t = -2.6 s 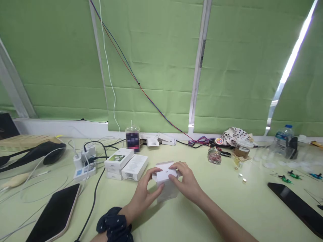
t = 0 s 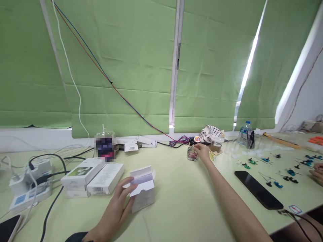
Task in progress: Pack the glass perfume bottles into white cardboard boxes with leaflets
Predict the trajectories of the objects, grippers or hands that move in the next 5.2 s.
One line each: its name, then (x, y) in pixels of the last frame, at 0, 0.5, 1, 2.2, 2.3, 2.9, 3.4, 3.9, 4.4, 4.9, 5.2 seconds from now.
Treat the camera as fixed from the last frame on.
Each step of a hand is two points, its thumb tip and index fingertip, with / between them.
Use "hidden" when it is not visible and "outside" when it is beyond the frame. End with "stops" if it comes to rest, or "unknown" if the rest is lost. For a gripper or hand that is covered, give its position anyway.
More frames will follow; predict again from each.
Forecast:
white cardboard box with inner flap: (143, 192) (142, 192) (143, 191) (144, 193) (144, 193) (141, 189) (139, 184) stops
pink glass perfume bottle: (192, 154) (192, 154) (192, 155) (170, 157) (156, 164) (163, 172) (168, 207) (169, 207) (168, 206) (170, 209) (170, 209)
left hand: (130, 194)/(137, 186) (130, 195)/(138, 186) (131, 195)/(138, 186) (130, 201)/(139, 191) (131, 201)/(140, 191) (129, 196)/(137, 187) (129, 191)/(134, 184) stops
right hand: (192, 146)/(194, 148) (192, 147)/(193, 149) (192, 150)/(194, 150) (173, 159)/(179, 149) (160, 166)/(167, 153) (164, 176)/(172, 162) (168, 211)/(170, 198) (169, 213)/(171, 201) (168, 213)/(170, 197) (204, 153)/(205, 150) (211, 153)/(211, 152)

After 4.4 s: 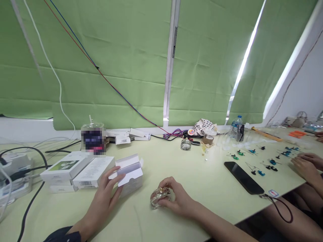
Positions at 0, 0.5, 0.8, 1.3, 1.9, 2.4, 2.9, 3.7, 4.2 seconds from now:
gold perfume cap: (204, 149) (203, 149) (203, 149) (191, 142) (164, 183) (162, 185) (160, 190) (162, 192) (162, 193)
right hand: (159, 204)/(161, 189) (196, 146)/(197, 143) (202, 146)/(202, 145) (190, 143)/(194, 140) (165, 186)/(166, 180) (163, 188)/(163, 182) (161, 193)/(161, 188) (161, 204)/(160, 187) (161, 201)/(161, 190)

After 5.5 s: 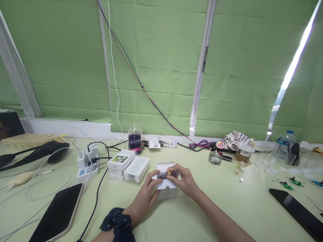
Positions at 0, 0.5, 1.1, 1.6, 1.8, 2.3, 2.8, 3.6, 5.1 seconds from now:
white cardboard box with inner flap: (166, 182) (167, 183) (167, 183) (168, 183) (168, 184) (168, 184) (168, 186) (169, 187) (174, 194)
left hand: (156, 188)/(163, 182) (157, 187)/(163, 180) (157, 185)/(162, 177) (157, 184)/(162, 174) (155, 178)/(156, 171) (160, 177)/(162, 175) (161, 176)/(162, 179) (161, 182)/(165, 178) (169, 212)/(180, 174)
right hand: (168, 177)/(168, 173) (168, 182)/(165, 176) (175, 171)/(178, 166) (172, 173)/(174, 164) (172, 173)/(172, 172) (171, 175)/(172, 176) (174, 178)/(173, 177) (174, 176)/(172, 175) (175, 180)/(175, 175)

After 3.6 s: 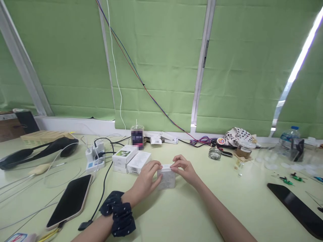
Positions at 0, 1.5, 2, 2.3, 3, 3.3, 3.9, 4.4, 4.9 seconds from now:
white cardboard box with inner flap: (167, 177) (171, 184) (142, 159) (140, 157) stops
white box with red picture: (156, 140) (156, 140) (156, 140) (156, 140) (156, 140) (160, 152) (176, 168) (174, 168) (175, 172)
left hand: (160, 174)/(163, 170) (167, 201)/(178, 167) (135, 171)/(148, 160) (130, 167)/(146, 158) (158, 179)/(164, 172) (158, 175)/(160, 160) (165, 176)/(162, 159) (164, 177)/(165, 163) (170, 180)/(173, 169)
right hand: (172, 169)/(170, 168) (173, 172)/(174, 169) (171, 172)/(171, 175) (172, 159)/(168, 155) (160, 152)/(158, 145) (166, 167)/(162, 158) (187, 173)/(188, 168) (187, 170)/(188, 170) (185, 177)/(181, 173)

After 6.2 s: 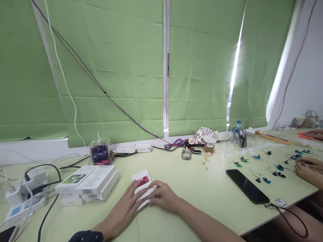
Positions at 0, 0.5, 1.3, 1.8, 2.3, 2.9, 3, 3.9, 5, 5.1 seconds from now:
white box with red picture: (143, 186) (141, 187) (141, 186) (141, 185) (142, 185) (141, 187) (141, 187) (138, 190) stops
left hand: (140, 201)/(147, 188) (139, 201)/(145, 187) (137, 199)/(145, 187) (139, 199)/(146, 187) (141, 204)/(146, 188) (139, 202)/(142, 186) (139, 203)/(141, 187) (139, 209)/(138, 183) (137, 207)/(140, 181) (138, 206)/(139, 181)
right hand: (147, 205)/(145, 201) (147, 205)/(145, 202) (147, 200)/(144, 199) (149, 198)/(147, 196) (149, 197)/(152, 194) (148, 199)/(153, 192) (148, 199)/(153, 192) (149, 200)/(152, 193) (147, 202)/(149, 196) (147, 202)/(150, 196)

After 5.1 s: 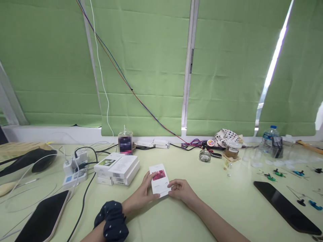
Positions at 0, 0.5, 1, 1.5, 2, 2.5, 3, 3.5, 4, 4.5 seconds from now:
clear glass perfume bottle: (205, 156) (205, 156) (205, 156) (205, 156) (204, 154) (202, 157) (180, 189) (179, 192) stops
small clear perfume cap: (229, 174) (229, 174) (229, 174) (229, 174) (229, 174) (229, 174) (229, 174) (229, 173) (185, 179) (180, 182)
left hand: (157, 194)/(159, 172) (157, 194)/(156, 168) (169, 196)/(158, 168) (159, 188)/(159, 180) (158, 187)/(157, 180) (157, 185)/(156, 175) (157, 184)/(157, 172) stops
right hand: (167, 193)/(168, 188) (168, 193)/(171, 184) (167, 201)/(167, 192) (206, 165)/(205, 163) (202, 156)/(208, 151) (201, 160)/(203, 156) (184, 193)/(182, 184) (227, 171)/(227, 171) (186, 179)/(185, 180) (181, 183)/(179, 185)

